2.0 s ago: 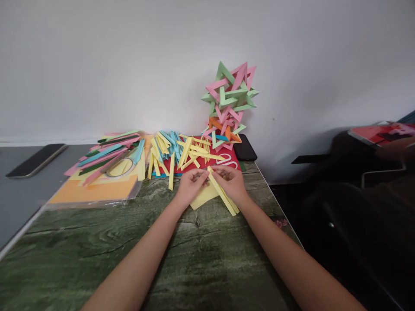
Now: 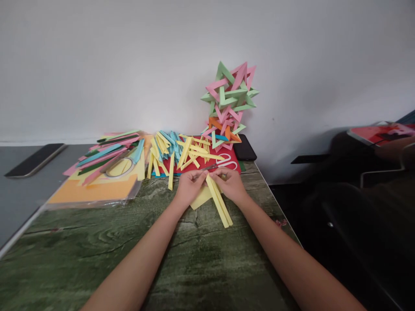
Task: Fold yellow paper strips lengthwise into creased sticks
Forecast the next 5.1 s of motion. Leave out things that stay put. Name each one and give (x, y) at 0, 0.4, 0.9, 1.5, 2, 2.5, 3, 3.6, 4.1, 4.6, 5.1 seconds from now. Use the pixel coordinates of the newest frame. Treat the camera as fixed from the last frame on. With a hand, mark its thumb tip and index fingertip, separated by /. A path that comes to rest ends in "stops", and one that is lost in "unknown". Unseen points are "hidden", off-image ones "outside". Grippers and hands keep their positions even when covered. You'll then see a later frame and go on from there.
folded yellow paper strip: (219, 201) (213, 202) (214, 200) (210, 204) (206, 204) (202, 202) (200, 200) (198, 201) (217, 175) (225, 166) (223, 164)
right hand: (211, 175)/(211, 178) (211, 176)/(211, 180) (213, 174)/(212, 173) (214, 175)/(211, 176) (212, 176)/(210, 179) (214, 174)/(212, 177) (212, 176)/(212, 177) (211, 175)/(213, 178) (234, 162)/(233, 165) (224, 169)/(223, 164) (214, 174)/(216, 173)

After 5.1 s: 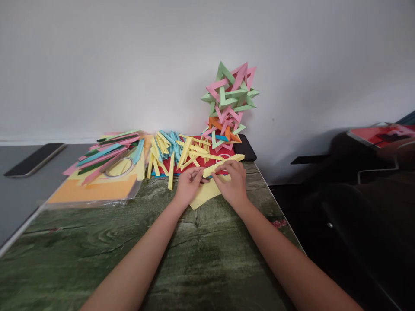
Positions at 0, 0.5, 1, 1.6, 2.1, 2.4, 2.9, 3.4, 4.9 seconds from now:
right hand: (214, 174)/(216, 173) (217, 170)/(217, 176) (216, 170)/(217, 177) (216, 169)/(218, 175) (208, 179)/(208, 174) (210, 177)/(208, 177) (211, 173)/(213, 174) stops

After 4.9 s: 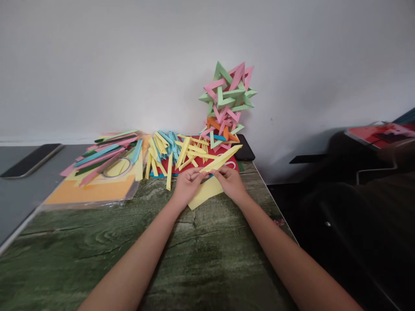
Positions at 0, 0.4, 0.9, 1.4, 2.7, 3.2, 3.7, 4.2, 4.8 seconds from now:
folded yellow paper strip: (221, 160) (216, 158) (216, 161) (218, 163) (223, 162) (225, 161) (226, 162) (221, 167) (223, 199)
right hand: (213, 171)/(210, 174) (220, 168)/(216, 165) (211, 176)/(211, 171) (208, 176)/(210, 175) (211, 172)/(213, 175) (211, 172)/(212, 175) (210, 173)/(212, 177) (239, 162)/(222, 171) (209, 179)/(205, 173)

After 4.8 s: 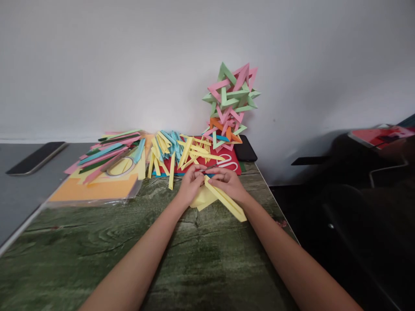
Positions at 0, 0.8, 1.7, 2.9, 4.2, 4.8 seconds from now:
folded yellow paper strip: (226, 200) (217, 197) (213, 196) (218, 200) (215, 200) (215, 197)

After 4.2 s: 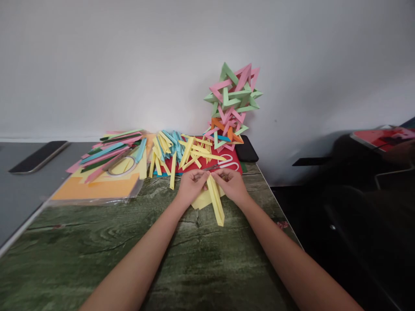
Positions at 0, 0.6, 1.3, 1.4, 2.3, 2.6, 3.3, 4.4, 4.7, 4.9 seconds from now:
folded yellow paper strip: (216, 200) (216, 197) (214, 201) (215, 200) (214, 202) (209, 203) (205, 201) (207, 203) (206, 199) (221, 193)

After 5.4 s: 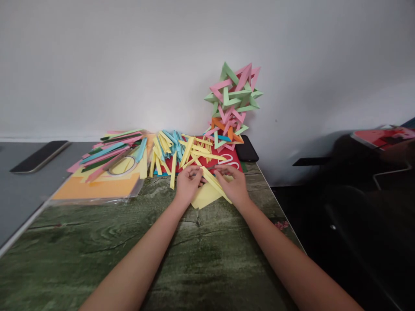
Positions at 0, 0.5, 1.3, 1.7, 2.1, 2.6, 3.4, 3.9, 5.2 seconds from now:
folded yellow paper strip: (217, 185) (224, 171) (224, 171) (225, 171) (225, 168) (222, 174) (208, 171) (206, 171) (192, 169)
left hand: (206, 170)/(203, 169) (209, 171)/(207, 170) (209, 171)/(210, 171) (210, 171)/(211, 172) (208, 170)/(210, 169) (212, 173)/(212, 170) (203, 168)/(200, 168) (201, 167)/(200, 166) (207, 170)/(208, 170)
right hand: (217, 173)/(215, 168) (215, 177)/(209, 174) (212, 176)/(211, 174) (214, 173)/(214, 173) (213, 176)/(210, 174) (213, 175)/(212, 174) stops

